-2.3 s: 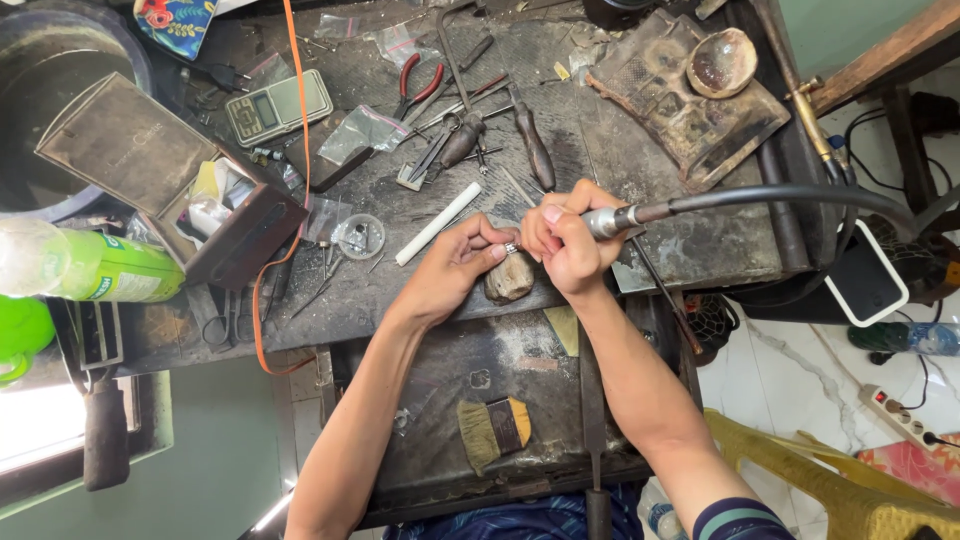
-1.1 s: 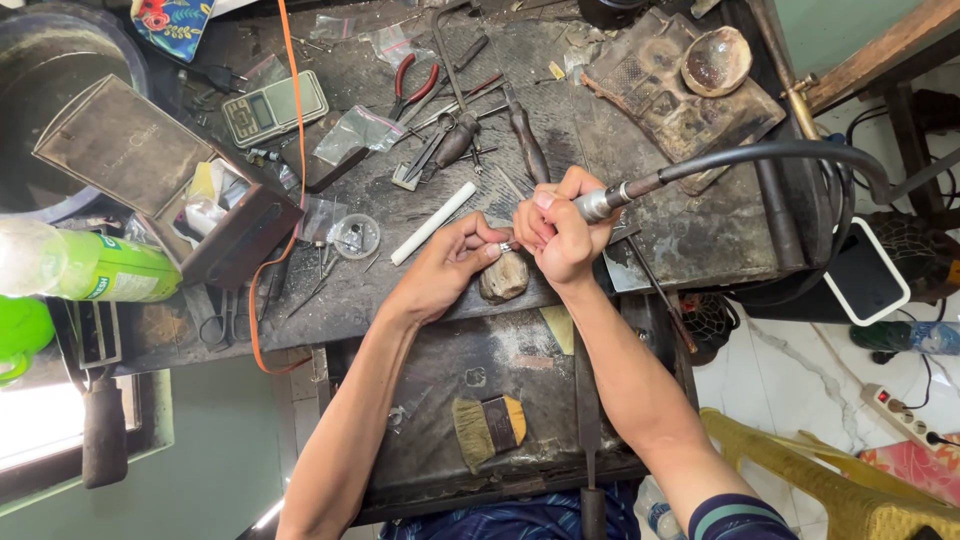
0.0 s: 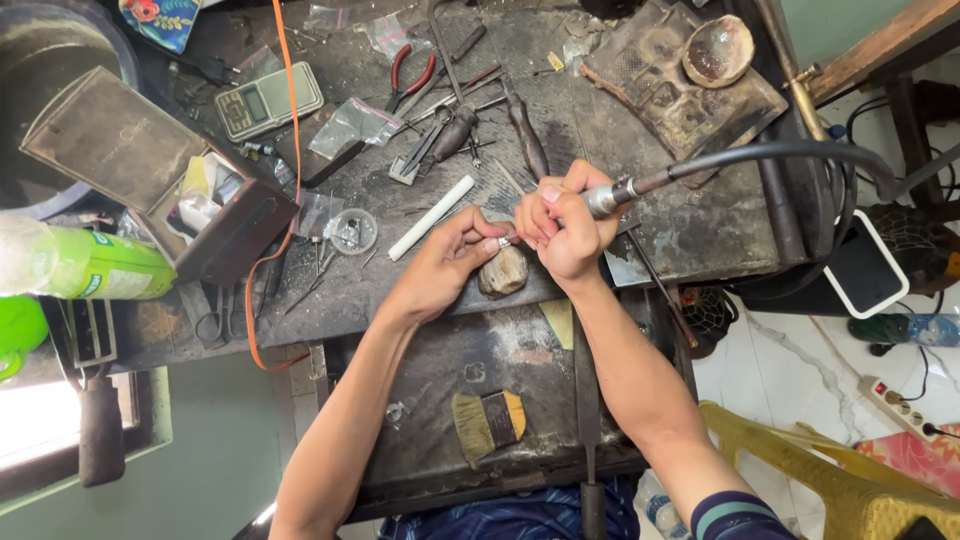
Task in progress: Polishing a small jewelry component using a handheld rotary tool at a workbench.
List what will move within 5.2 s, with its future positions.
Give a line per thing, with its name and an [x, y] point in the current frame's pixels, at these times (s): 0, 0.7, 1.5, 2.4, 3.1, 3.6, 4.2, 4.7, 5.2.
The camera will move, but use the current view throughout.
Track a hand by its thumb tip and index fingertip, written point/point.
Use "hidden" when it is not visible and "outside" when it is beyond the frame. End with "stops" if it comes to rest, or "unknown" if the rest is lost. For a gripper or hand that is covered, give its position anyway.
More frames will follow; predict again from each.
flex-shaft rotary tool handpiece: [602, 199] [632, 203] [572, 175] [564, 177] [632, 199] [612, 203] [608, 205] [591, 202] [584, 196]
right hand: [545, 189]/[563, 217] [581, 184]/[593, 213] [548, 137]/[541, 174] [530, 145]/[526, 180] [604, 161]/[604, 200] [566, 175]/[575, 213] [561, 177]/[571, 217] [538, 181]/[554, 219] [532, 181]/[549, 215]

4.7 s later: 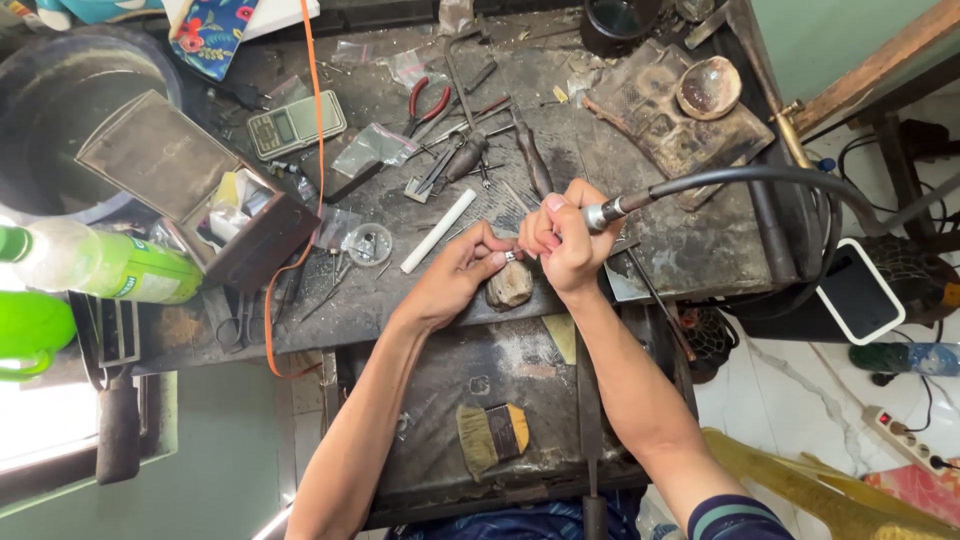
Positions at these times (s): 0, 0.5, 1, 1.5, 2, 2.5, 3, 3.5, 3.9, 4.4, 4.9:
flex-shaft rotary tool handpiece: [595, 218] [589, 212] [585, 213] [582, 212] [584, 211] [597, 216] [609, 215] [620, 213] [627, 213] [635, 213] [639, 213]
left hand: [509, 255]/[512, 249] [509, 257]/[511, 251] [509, 258]/[508, 251] [508, 257]/[508, 252] [510, 257]/[510, 251] [506, 258]/[508, 252] [505, 256]/[508, 247] [502, 254]/[510, 242] [504, 255]/[511, 240] [503, 259]/[513, 240] [507, 262]/[504, 224]
right hand: [547, 198]/[562, 233] [542, 198]/[557, 229] [537, 198]/[551, 230] [536, 198]/[551, 230] [536, 197]/[553, 229] [547, 198]/[562, 233] [559, 196]/[574, 231] [571, 191]/[584, 227] [578, 191]/[591, 225] [586, 192]/[596, 225] [589, 192]/[600, 225]

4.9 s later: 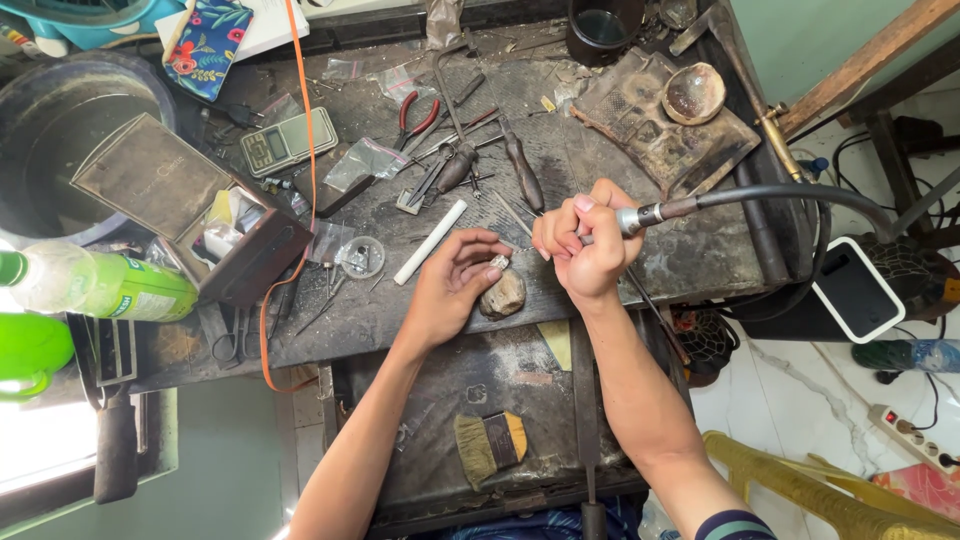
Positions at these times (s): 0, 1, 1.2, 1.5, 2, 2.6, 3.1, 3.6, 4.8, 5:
flex-shaft rotary tool handpiece: [627, 220] [628, 221] [623, 221] [611, 223] [589, 227] [576, 233] stops
left hand: [500, 272]/[496, 234] [496, 267]/[502, 252] [497, 267]/[509, 256] [498, 268]/[503, 262] [497, 268]/[496, 264] stops
right hand: [577, 200]/[589, 233] [577, 200]/[588, 232] [575, 201]/[586, 233] [560, 204]/[576, 239] [537, 212]/[555, 245] [527, 221]/[548, 251] stops

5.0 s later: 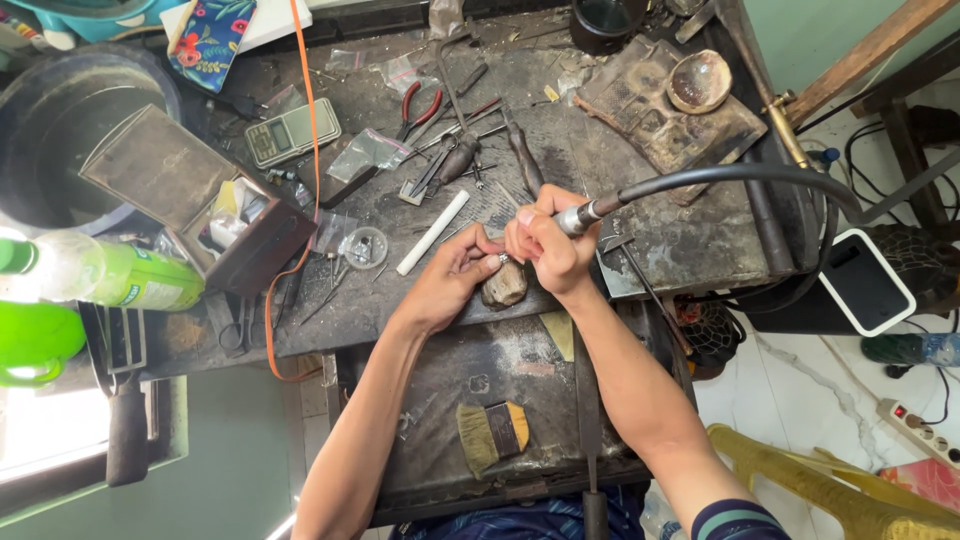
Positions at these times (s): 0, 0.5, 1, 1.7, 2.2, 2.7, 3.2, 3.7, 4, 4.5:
flex-shaft rotary tool handpiece: [570, 220] [587, 221] [581, 224] [576, 223] [576, 225] [588, 222] [576, 224] [578, 222] [579, 220] [596, 217]
right hand: [520, 210]/[543, 240] [537, 209]/[556, 241] [529, 215]/[550, 245] [521, 222]/[549, 247] [521, 223]/[548, 249] [536, 216]/[558, 244] [524, 221]/[550, 246] [523, 220]/[549, 245] [526, 217]/[550, 242] [542, 211]/[562, 240]

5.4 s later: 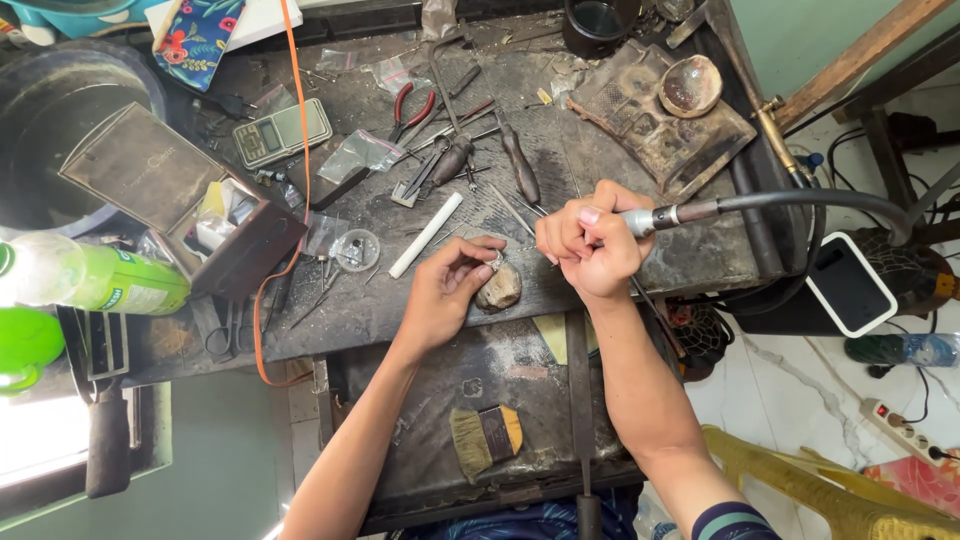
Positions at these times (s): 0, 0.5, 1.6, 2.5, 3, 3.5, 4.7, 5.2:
flex-shaft rotary tool handpiece: [636, 222] [634, 222] [634, 219] [641, 215] [627, 214] [595, 213] [608, 213] [616, 213]
small silver ring: [497, 261] [494, 261] [480, 252] stops
white pen-shaped tool: [426, 234] [426, 234] [426, 234] [426, 234] [436, 232] [458, 239] [438, 238] [413, 233]
left hand: [490, 268]/[494, 256] [483, 268]/[492, 260] [473, 260]/[482, 241] [502, 285]/[487, 289] [424, 254]/[425, 229] [454, 259]/[448, 233] [435, 254]/[427, 233] [475, 258]/[494, 239]
right hand: [584, 211]/[598, 238] [583, 210]/[598, 237] [583, 204]/[597, 233] [589, 200]/[603, 229] [579, 191]/[590, 225] [555, 185]/[557, 225] [570, 182]/[570, 222] [574, 190]/[584, 223]

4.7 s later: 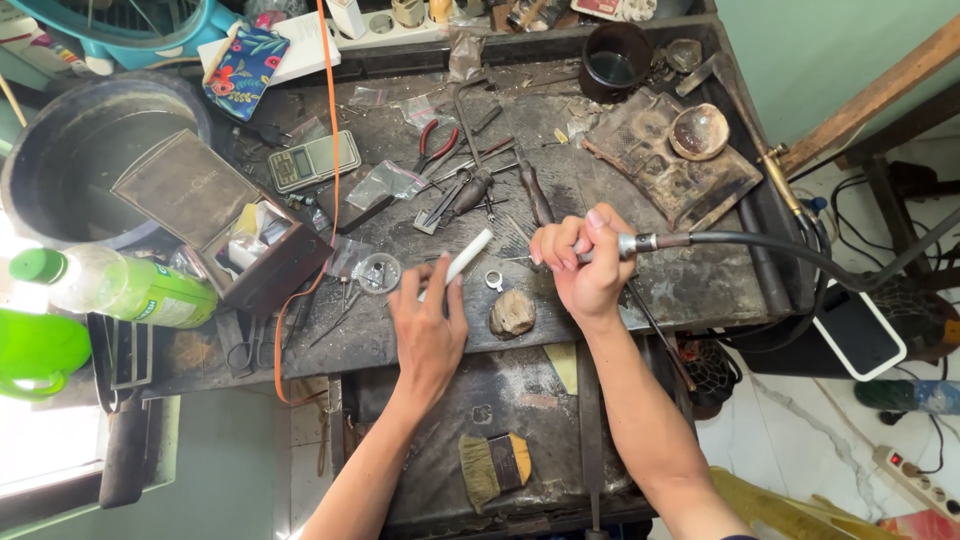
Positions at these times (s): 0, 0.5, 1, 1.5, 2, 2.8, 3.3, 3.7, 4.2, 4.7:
small silver ring: [494, 279] [501, 279] [512, 285] stops
white pen-shaped tool: [458, 262] [434, 257] stops
left hand: [455, 278]/[449, 257] [494, 283]/[512, 266] [505, 288]/[510, 282] stops
right hand: [589, 214]/[587, 251] [592, 221]/[600, 253] [585, 224]/[598, 253] [566, 228]/[584, 259] [560, 231]/[580, 261] stops

